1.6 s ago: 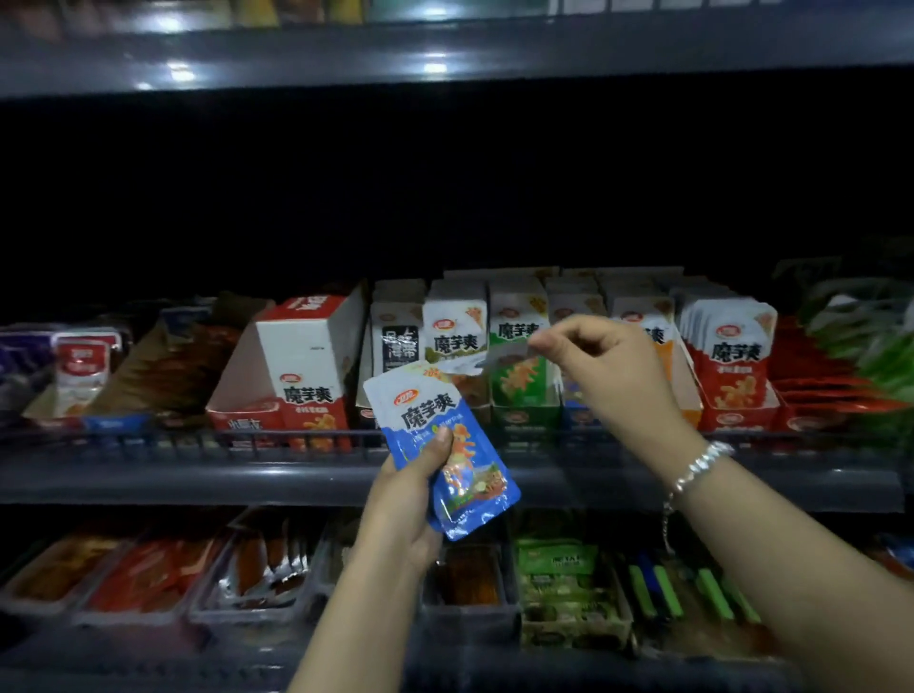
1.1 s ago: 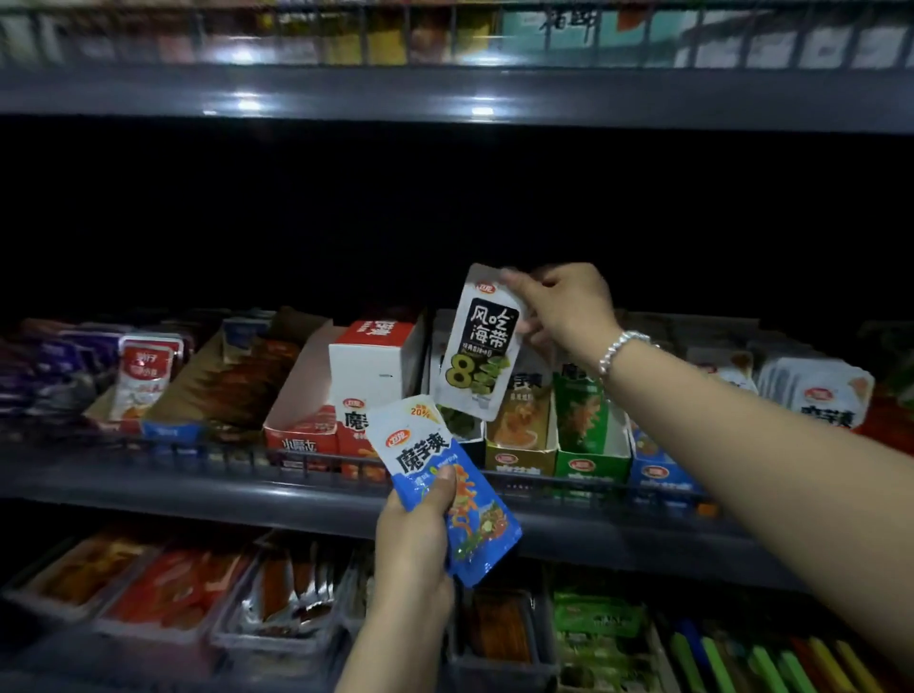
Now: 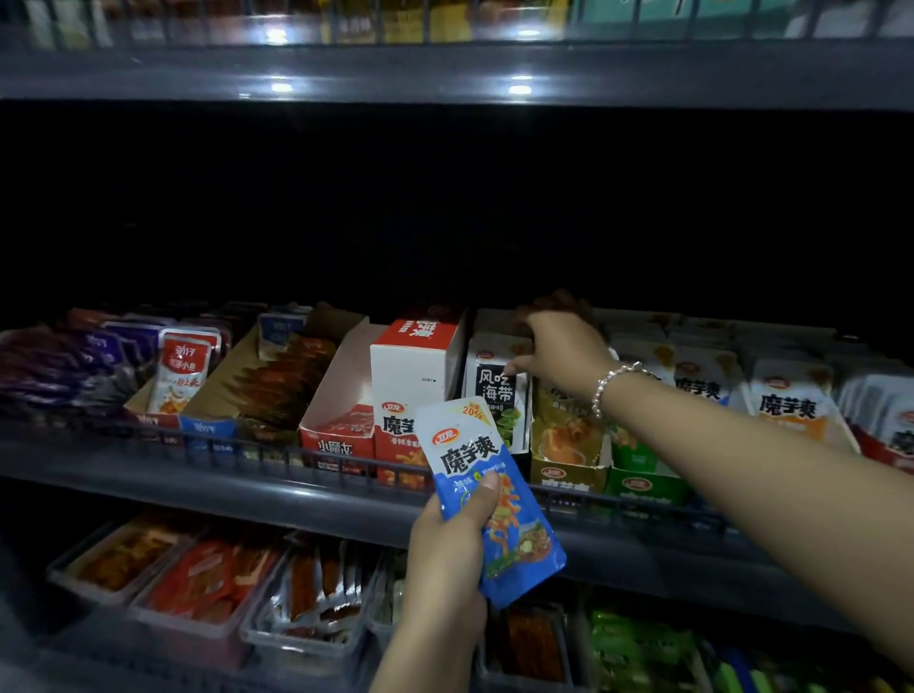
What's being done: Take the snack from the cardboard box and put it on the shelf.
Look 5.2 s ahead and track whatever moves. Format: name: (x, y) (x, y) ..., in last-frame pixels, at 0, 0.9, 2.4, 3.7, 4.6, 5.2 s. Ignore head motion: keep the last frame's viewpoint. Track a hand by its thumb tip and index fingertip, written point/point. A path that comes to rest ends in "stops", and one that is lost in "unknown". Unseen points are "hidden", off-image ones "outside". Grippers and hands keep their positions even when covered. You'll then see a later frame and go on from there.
black and white seaweed snack packet: (496, 393) (509, 407) stops
pair of blue snack packets: (491, 499) (665, 473) (716, 388) (717, 424) stops
left hand: (500, 477)/(502, 471) (672, 519)/(643, 470) (738, 454)/(674, 411) (744, 610)/(705, 543) outside outside
right hand: (501, 362)/(512, 326) (675, 444)/(675, 434) (714, 367)/(759, 361) (820, 586)/(812, 525) outside outside

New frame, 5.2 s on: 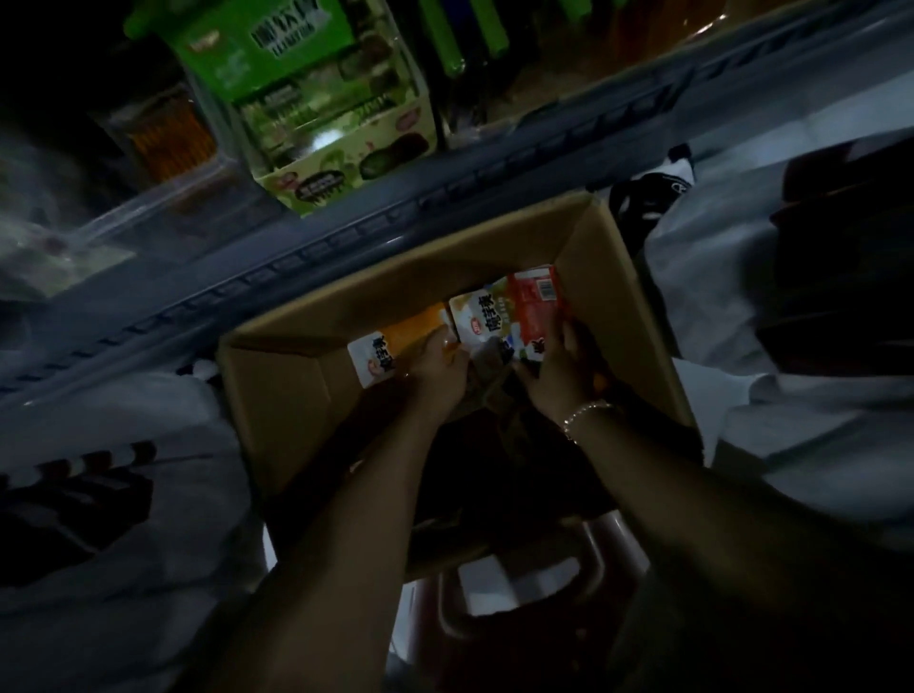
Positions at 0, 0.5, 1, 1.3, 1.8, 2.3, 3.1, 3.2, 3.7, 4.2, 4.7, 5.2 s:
red snack packets: (531, 307) (519, 302) (472, 327) (417, 348) (256, 346) outside outside hidden outside hidden hidden outside
yellow snack packet: hidden hidden hidden (455, 301) (350, 217) hidden hidden hidden hidden hidden hidden hidden
blue snack packet: hidden hidden hidden (486, 344) (412, 308) hidden hidden hidden hidden hidden hidden hidden
left hand: (463, 341)/(448, 325) (488, 314)/(474, 321) (478, 347)/(463, 342) (418, 361)/(404, 346) (226, 352)/(221, 310) unknown
right hand: (515, 359)/(552, 307) (553, 315)/(553, 315) (502, 359)/(499, 326) (460, 363)/(470, 323) (274, 275)/(376, 237) unknown

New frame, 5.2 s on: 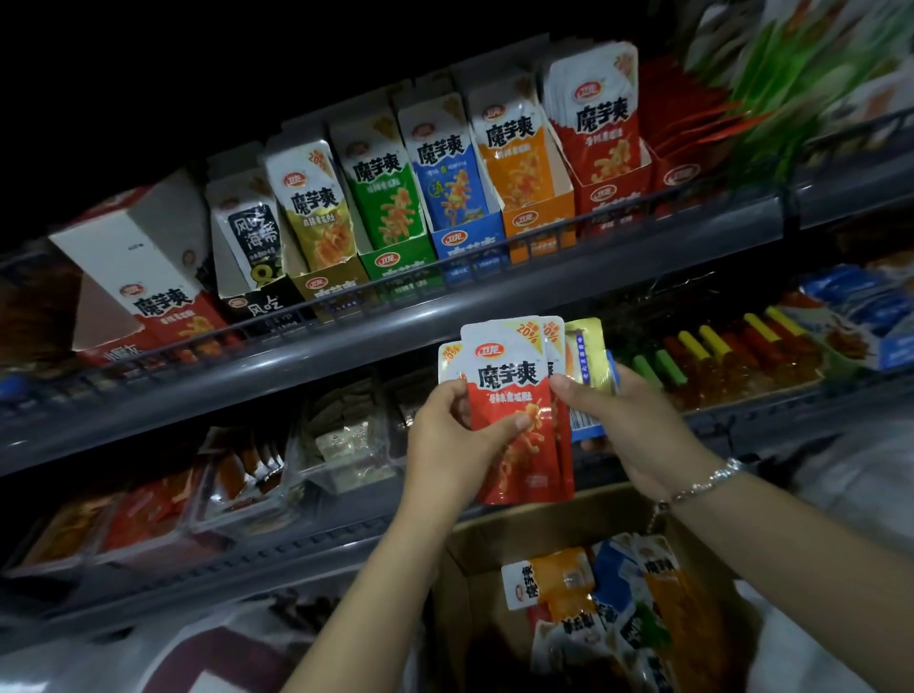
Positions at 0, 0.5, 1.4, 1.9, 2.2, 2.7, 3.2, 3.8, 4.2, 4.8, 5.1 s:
red snack packets: (514, 412) (454, 417) (459, 422) (454, 423) (453, 430) (456, 426) (465, 426) (478, 439) (439, 426) (385, 345) (324, 309)
yellow snack packet: (583, 356) (556, 348) (526, 379) (527, 398) (532, 416) (567, 393) (562, 391) (546, 400) (546, 402) (477, 325) (426, 292)
blue snack packet: (587, 419) (553, 401) (542, 427) (532, 459) (522, 469) (525, 426) (512, 422) (486, 428) (472, 423) (423, 350) (364, 314)
left hand: (527, 412)/(491, 383) (472, 413)/(458, 391) (474, 385)/(467, 379) (475, 392)/(463, 385) (480, 403)/(468, 394) (474, 392)/(468, 396) (503, 384)/(483, 376) (500, 389)/(502, 390) (459, 381)/(492, 387) (457, 347)/(457, 325) (399, 310)/(394, 291)
right hand: (550, 373)/(552, 370) (578, 348)/(578, 354) (539, 400)/(542, 388) (538, 427)/(534, 413) (561, 431)/(568, 457) (547, 390)/(544, 386) (543, 381)/(538, 374) (530, 386)/(519, 377) (529, 383)/(533, 364) (461, 310)/(481, 277) (405, 270)/(406, 204)

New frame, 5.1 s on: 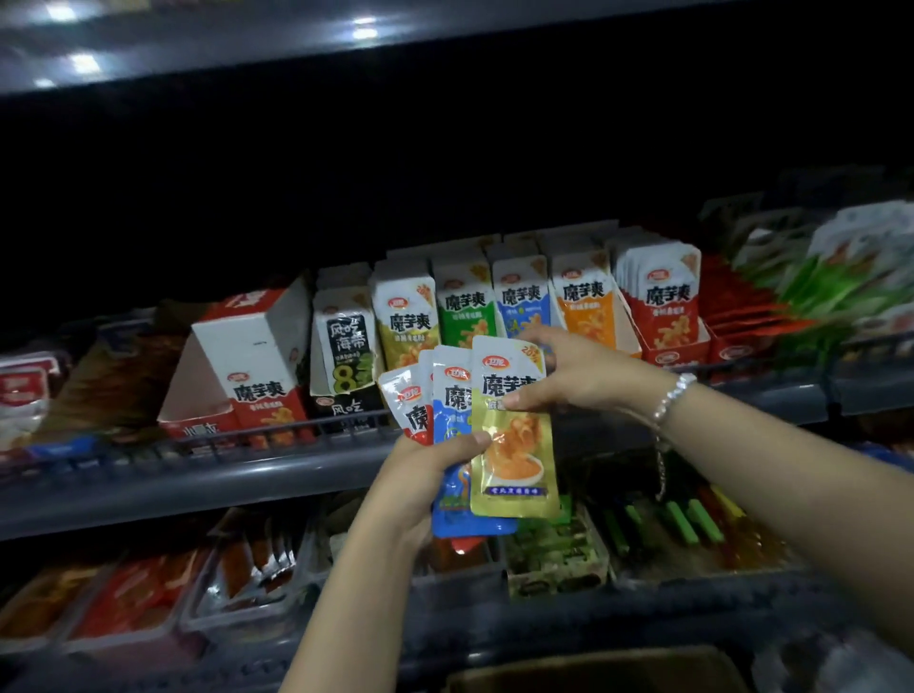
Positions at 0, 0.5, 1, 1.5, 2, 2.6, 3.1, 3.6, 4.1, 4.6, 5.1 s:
red snack packets: (424, 432) (362, 433) (363, 431) (370, 434) (376, 435) (461, 432) (485, 402) (489, 398) (530, 409) (571, 409) (614, 380)
yellow snack packet: (511, 427) (417, 289) (409, 329) stops
blue snack packet: (460, 443) (392, 426) (401, 427) (407, 428) (412, 426) (504, 394) (536, 265) (528, 317) stops
left hand: (492, 444)/(491, 426) (393, 403)/(400, 392) (401, 403)/(404, 397) (409, 402)/(412, 395) (416, 401)/(426, 393) (485, 391)/(495, 390) (490, 367)/(504, 369) (494, 361)/(506, 362) (540, 383)/(533, 373) (580, 391)/(568, 378) (614, 379)/(603, 355)
right hand: (500, 407)/(502, 346) (416, 260)/(438, 224) (403, 326)/(397, 259) (402, 331)/(395, 267) (407, 318)/(409, 265) (499, 364)/(509, 334) (535, 243)/(556, 220) (528, 298)/(532, 250) (518, 352)/(512, 325) (566, 355)/(577, 340) (628, 362)/(620, 313)

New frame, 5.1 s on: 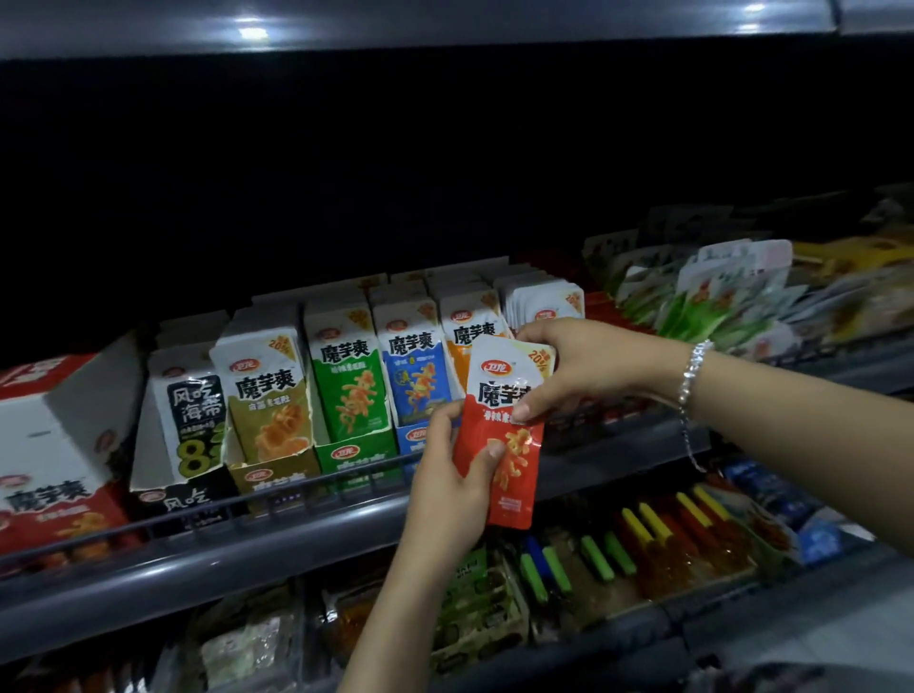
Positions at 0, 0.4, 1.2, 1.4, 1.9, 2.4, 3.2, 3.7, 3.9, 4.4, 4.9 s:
red snack packets: (503, 432) (575, 350) (548, 345) (550, 345) (554, 352) stops
left hand: (500, 434)/(485, 409) (565, 400)/(534, 354) (557, 422)/(550, 366) (556, 434)/(550, 375) (536, 493)/(530, 429) outside outside outside outside outside outside
right hand: (510, 416)/(503, 358) (574, 338)/(573, 303) (553, 346)/(536, 278) (555, 348)/(539, 279) (568, 423)/(567, 365) outside outside outside outside outside outside

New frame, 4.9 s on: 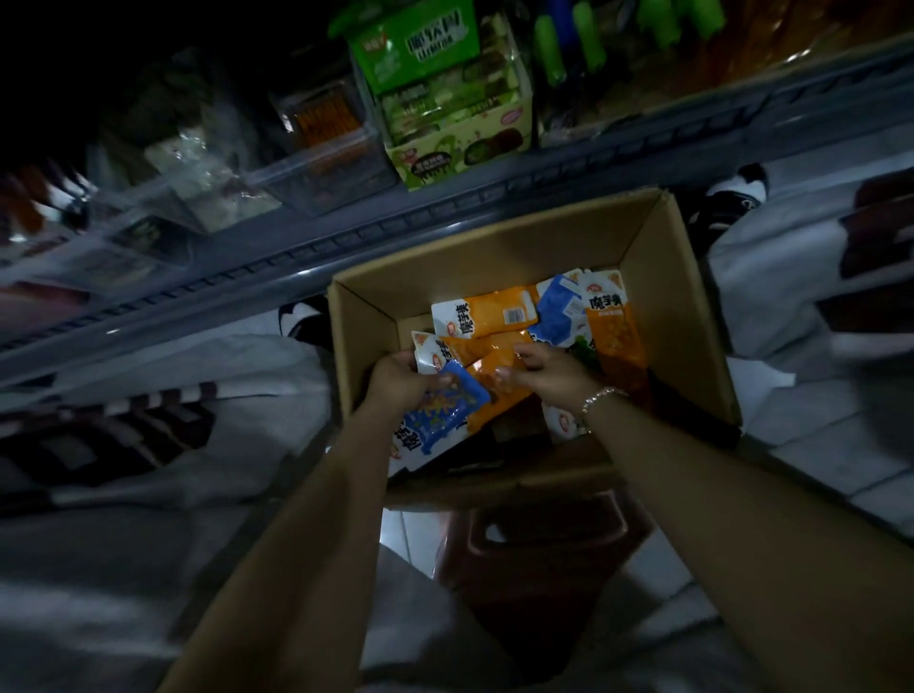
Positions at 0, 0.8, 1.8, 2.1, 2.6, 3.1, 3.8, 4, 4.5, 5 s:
blue snack packet: (434, 416) (296, 364) (331, 261) (346, 224) (332, 220) (254, 183) (209, 147) (215, 156) (285, 223) (275, 219)
orange snack packets: (484, 373) (480, 235) (576, 170) (582, 132) (504, 161) (472, 143) (450, 115) (460, 115) (480, 146) (506, 170)
left hand: (450, 380)/(439, 365) (395, 261)/(393, 221) (341, 156)/(340, 166) (331, 156)/(348, 158) (436, 139)/(446, 119) (438, 147)/(429, 77) (407, 118)/(376, 60) (425, 127)/(411, 64) (412, 97)/(421, 64) (392, 72)/(452, 114)
right hand: (493, 369)/(509, 344) (480, 278)/(498, 180) (573, 155)/(566, 134) (592, 93)/(583, 82) (522, 87)/(510, 102) (487, 83)/(555, 94) (481, 101)/(527, 11) (474, 81)/(525, 72) (501, 146)/(473, 20) (464, 94)/(462, 84)

